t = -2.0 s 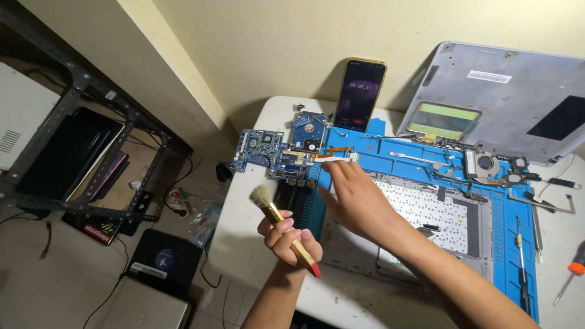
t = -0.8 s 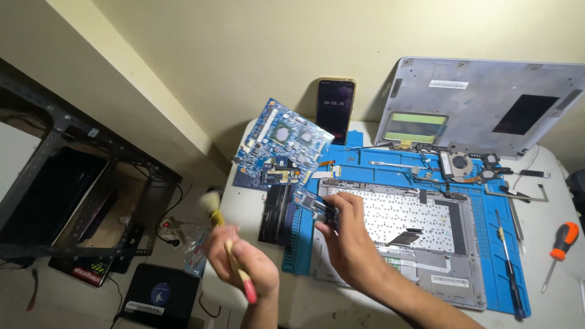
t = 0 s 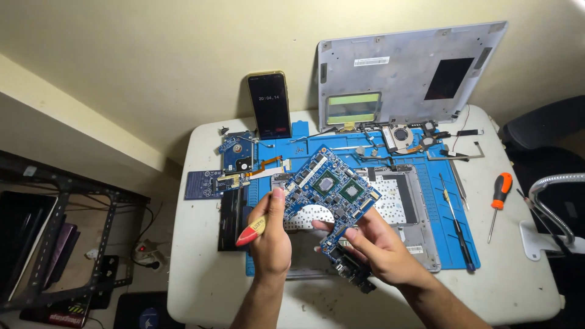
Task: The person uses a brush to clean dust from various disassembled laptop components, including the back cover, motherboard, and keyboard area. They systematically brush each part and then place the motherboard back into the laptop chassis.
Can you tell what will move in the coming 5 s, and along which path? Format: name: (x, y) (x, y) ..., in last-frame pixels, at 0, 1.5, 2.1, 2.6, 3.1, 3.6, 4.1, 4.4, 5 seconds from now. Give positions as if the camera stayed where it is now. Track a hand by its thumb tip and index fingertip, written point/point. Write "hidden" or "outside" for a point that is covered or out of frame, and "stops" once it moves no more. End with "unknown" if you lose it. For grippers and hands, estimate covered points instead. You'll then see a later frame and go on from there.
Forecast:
wooden paintbrush with red tip: (256, 227) (265, 270) (276, 278) (288, 276) (286, 282) (273, 288) (287, 314) (269, 296) (273, 297)
blue laptop motherboard with black backing: (331, 196) (296, 213) (295, 219) (308, 214) (314, 207) (327, 191) (344, 168) (335, 173) (334, 173)
left hand: (275, 192)/(290, 207) (281, 251)/(274, 260) (297, 259)/(289, 268) (307, 253)/(293, 269) (304, 262)/(291, 276) (290, 267)/(277, 280) (310, 293)/(303, 306) (282, 279)/(273, 287) (290, 277)/(278, 286)
right hand: (347, 231)/(336, 200) (312, 249)/(303, 227) (317, 254)/(314, 255) (329, 249)/(321, 235) (344, 229)/(341, 240) (352, 211)/(352, 227) (367, 192)/(357, 180) (359, 195)/(348, 194) (359, 195)/(351, 198)

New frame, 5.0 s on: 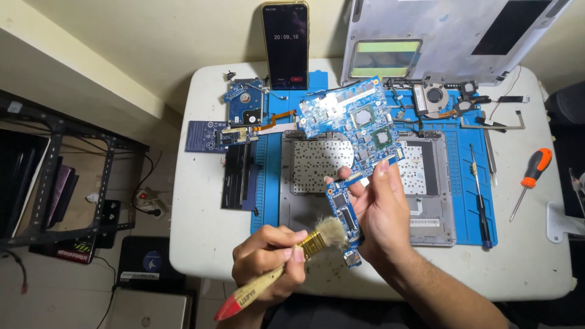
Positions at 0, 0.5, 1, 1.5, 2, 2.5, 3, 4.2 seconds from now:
wooden paintbrush with red tip: (282, 268) (290, 286) (266, 266) (256, 249) (235, 235) (214, 253) (229, 245) (307, 285)
blue laptop motherboard with black backing: (358, 135) (360, 139) (337, 155) (325, 183) (335, 178) (340, 172) (308, 188) (336, 183)
left hand: (300, 247)/(287, 257) (314, 264)/(305, 278) (290, 245)/(276, 257) (276, 227)/(266, 238) (246, 213)/(237, 224) (225, 231)/(211, 239) (254, 211)/(264, 225) (356, 254)/(330, 231)
right hand: (382, 163)/(373, 165) (384, 169)/(370, 165) (366, 184)/(360, 200) (356, 207)/(352, 220) (366, 204)/(347, 199) (371, 196)/(354, 190) (347, 197)/(325, 188) (355, 219)/(327, 133)

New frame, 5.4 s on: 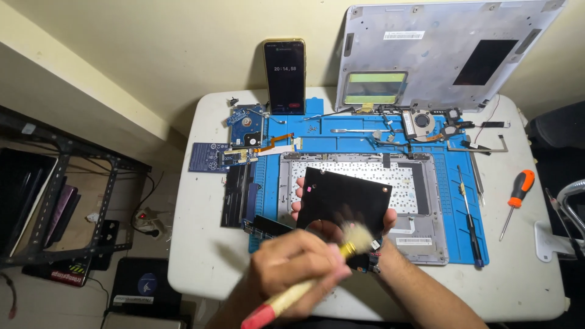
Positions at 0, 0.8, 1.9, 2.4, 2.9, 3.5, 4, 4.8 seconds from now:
wooden paintbrush with red tip: (309, 280) (303, 266) (234, 246) (253, 263) (217, 237) (318, 263) (313, 239) (298, 211)
blue laptop motherboard with black backing: (340, 208) (333, 217) (380, 198) (374, 203) (383, 200) (365, 205) (358, 212) (370, 200)
left hand: (348, 270)/(336, 270) (336, 255)/(334, 253) (260, 226)/(255, 232) (281, 242)/(278, 245) (235, 204)/(235, 211) (349, 254)/(348, 262) (343, 223)/(335, 234) (325, 188)/(321, 195)
right hand: (395, 214)/(302, 183) (393, 227)/(314, 190) (424, 217)/(339, 163) (436, 227)/(342, 165) (443, 226)/(354, 164) (419, 221)/(332, 170) (404, 233)/(345, 217) (425, 212)/(340, 169)

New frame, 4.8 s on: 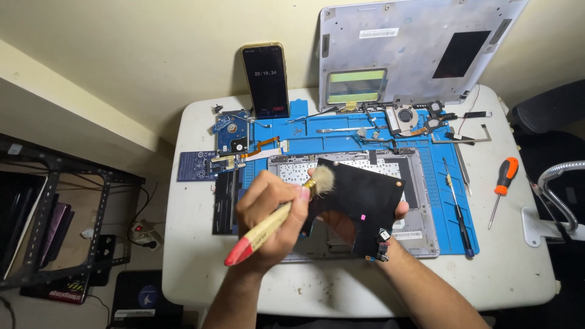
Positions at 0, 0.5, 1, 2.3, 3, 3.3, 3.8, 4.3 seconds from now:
wooden paintbrush with red tip: (279, 217) (280, 218) (295, 240) (247, 258) (197, 253) (210, 248) (222, 257) (206, 212)
blue laptop motherboard with black backing: (355, 199) (360, 191) (353, 195) (285, 216) (207, 196) (205, 197) (222, 201) (222, 201)
left hand: (304, 192)/(300, 199) (305, 196)/(303, 204) (325, 221)/(321, 230) (275, 240)/(276, 226) (204, 224)/(208, 217) (211, 223)/(214, 225) (227, 232)/(235, 225) (217, 204)/(216, 195)
right hand: (408, 208)/(323, 171) (411, 202)/(327, 156) (408, 206)/(319, 165) (296, 261)/(275, 182) (310, 227)/(274, 231) (320, 238)/(305, 229) (315, 246)/(311, 226) (313, 248)/(305, 226)

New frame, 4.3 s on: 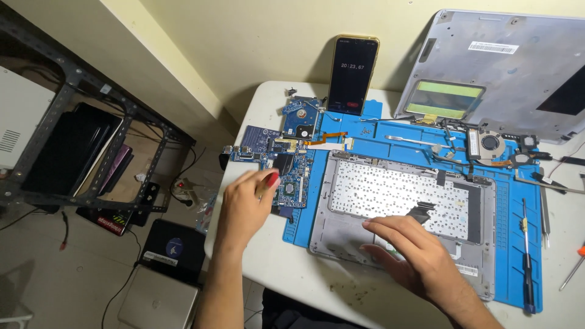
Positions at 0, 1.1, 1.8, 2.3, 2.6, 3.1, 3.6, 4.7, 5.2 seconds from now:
wooden paintbrush with red tip: (264, 186) (280, 149) (312, 217) (318, 215) (337, 225) (346, 229) (344, 240) (296, 210) (312, 236)
small circuit board with orange and white ribbon cables: (289, 145) (304, 137) (363, 196) (363, 201) (362, 196) (370, 195) (369, 197) (379, 198) (392, 206)
left hand: (277, 181)/(276, 173) (291, 153)/(289, 131) (308, 214)/(335, 211) (338, 191)/(330, 201) (361, 205)/(353, 215) (368, 205)/(359, 219) (368, 208)/(357, 227) (318, 192)/(309, 204) (338, 217)/(329, 226)
right hand: (366, 250)/(365, 225) (377, 252)/(373, 231) (391, 203)/(366, 192) (382, 216)/(367, 194) (386, 212)/(365, 225) (395, 211)/(377, 226) (392, 214)/(380, 191) (401, 210)/(385, 190) (382, 210)/(376, 206)

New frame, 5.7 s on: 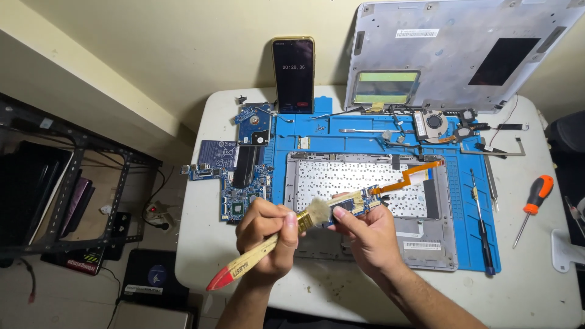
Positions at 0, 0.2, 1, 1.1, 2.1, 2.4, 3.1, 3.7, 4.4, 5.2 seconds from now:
wooden paintbrush with red tip: (270, 245) (271, 244) (263, 249) (268, 252) (316, 261) (301, 256) (272, 241) (211, 240) (220, 240) (296, 218)
small circuit board with orange and white ribbon cables: (347, 207) (346, 207) (355, 211) (354, 210) (342, 211) (341, 219) (333, 220) (279, 165) (256, 152) (263, 148)
left hand: (290, 218)/(283, 230) (292, 218)/(285, 230) (291, 225)/(284, 235) (296, 227)/(287, 237) (343, 237)/(326, 253) (324, 231)/(322, 242) (288, 209)/(286, 224) (207, 217)/(218, 232) (221, 218)/(224, 224) (314, 226)/(314, 223)
right hand: (334, 211)/(331, 221) (334, 212)/(329, 218) (367, 197)/(331, 179) (368, 185)/(329, 176) (352, 192)/(314, 191) (347, 197)/(309, 198) (344, 199)/(311, 192) (275, 168)/(277, 134) (254, 157)/(254, 135) (381, 256)/(383, 240)

